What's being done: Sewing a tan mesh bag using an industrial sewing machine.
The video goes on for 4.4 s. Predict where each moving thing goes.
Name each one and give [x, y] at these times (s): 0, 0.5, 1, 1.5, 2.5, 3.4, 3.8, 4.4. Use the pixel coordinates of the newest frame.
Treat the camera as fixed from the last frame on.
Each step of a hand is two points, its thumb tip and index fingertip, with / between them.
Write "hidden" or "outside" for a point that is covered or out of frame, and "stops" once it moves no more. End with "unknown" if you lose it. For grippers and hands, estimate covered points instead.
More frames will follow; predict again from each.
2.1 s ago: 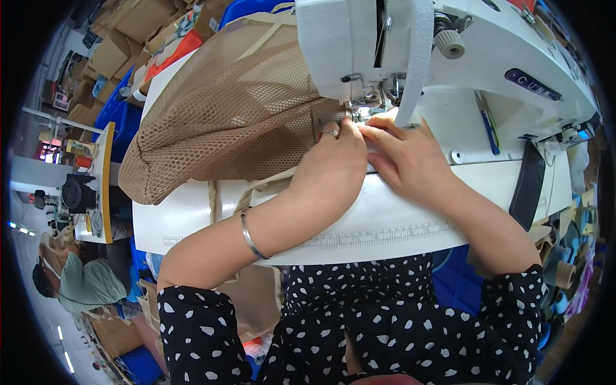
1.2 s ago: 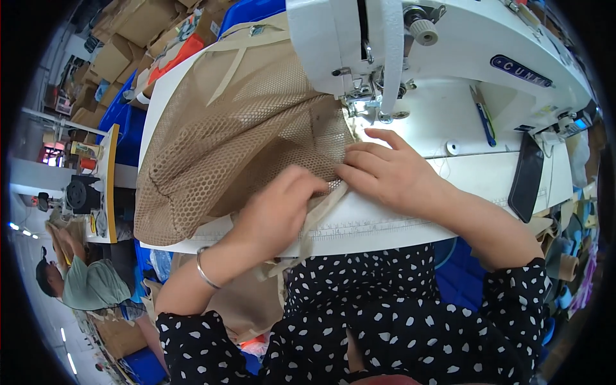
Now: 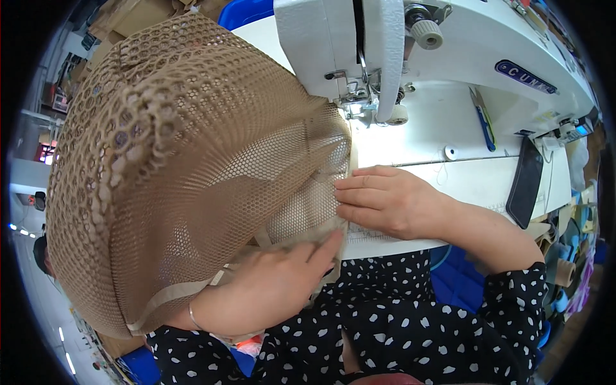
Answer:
tan mesh bag: [193, 173] [194, 175] [184, 167] [186, 163] [200, 147] [212, 149] stops
left hand: [318, 272]/[329, 236] [322, 211]/[317, 165] [326, 217]/[343, 174] [336, 216]/[353, 187] [345, 230]/[363, 200] [338, 225]/[361, 204] [345, 228]/[358, 204] [336, 210]/[353, 194]
right hand: [366, 220]/[343, 206] [370, 217]/[354, 205] [373, 205]/[359, 195] [380, 176]/[366, 168] [378, 171]/[361, 161] stops

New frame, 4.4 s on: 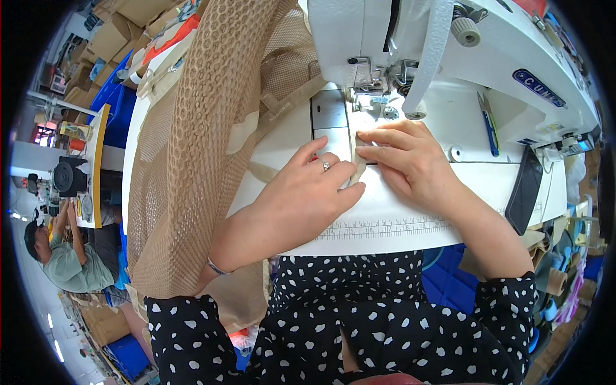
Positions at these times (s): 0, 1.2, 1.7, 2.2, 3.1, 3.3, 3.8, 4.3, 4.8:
tan mesh bag: [207, 135] [193, 125] [144, 102] [206, 147] [227, 178] [224, 182] [228, 183] [231, 187] [239, 184]
left hand: [337, 203]/[356, 188] [256, 182]/[266, 146] [209, 110]/[199, 55] [280, 229]/[305, 195] [326, 245]/[357, 219] [332, 237]/[359, 205] [328, 214]/[354, 182] [339, 196]/[355, 154] [345, 181]/[355, 144]
right hand: [381, 164]/[365, 151] [367, 152]/[353, 125] [362, 201]/[350, 188] [366, 202]/[354, 191] [372, 171]/[361, 161] [372, 169]/[363, 157] [378, 166]/[364, 155] [380, 157]/[363, 140] [379, 154]/[366, 137]

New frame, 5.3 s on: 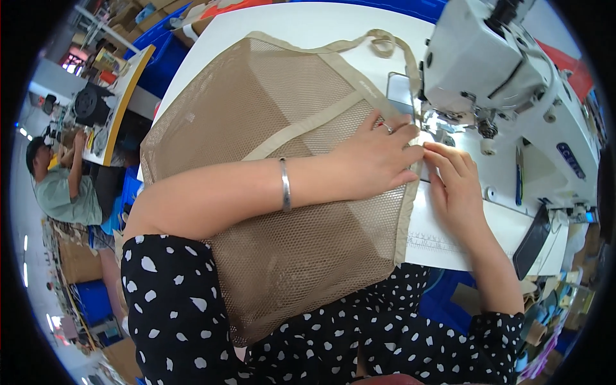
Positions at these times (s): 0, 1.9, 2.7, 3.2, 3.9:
tan mesh bag: [279, 159] [330, 132] [293, 177] [300, 169] [299, 149]
left hand: [411, 177]/[413, 147] [287, 309]/[294, 267] [345, 318]/[326, 303] [381, 195]/[396, 174] [386, 190]/[418, 164]
right hand: [434, 174]/[426, 153] [433, 155]/[409, 131] [393, 205]/[388, 170] [404, 214]/[403, 194] [418, 215]/[419, 205]

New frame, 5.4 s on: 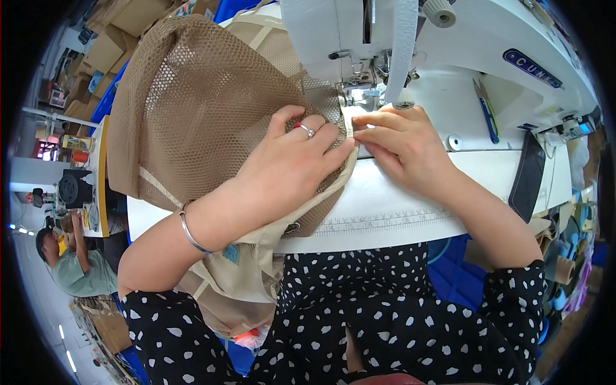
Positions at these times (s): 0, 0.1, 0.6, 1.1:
tan mesh bag: [226, 140] [220, 137] [216, 118] [214, 135]
left hand: [326, 166]/[349, 141] [325, 161]/[346, 139] [316, 122]/[335, 112] [257, 228]/[249, 178]
right hand: [369, 146]/[362, 137] [370, 145]/[361, 135] [372, 141]/[358, 114] [369, 156]/[355, 133]

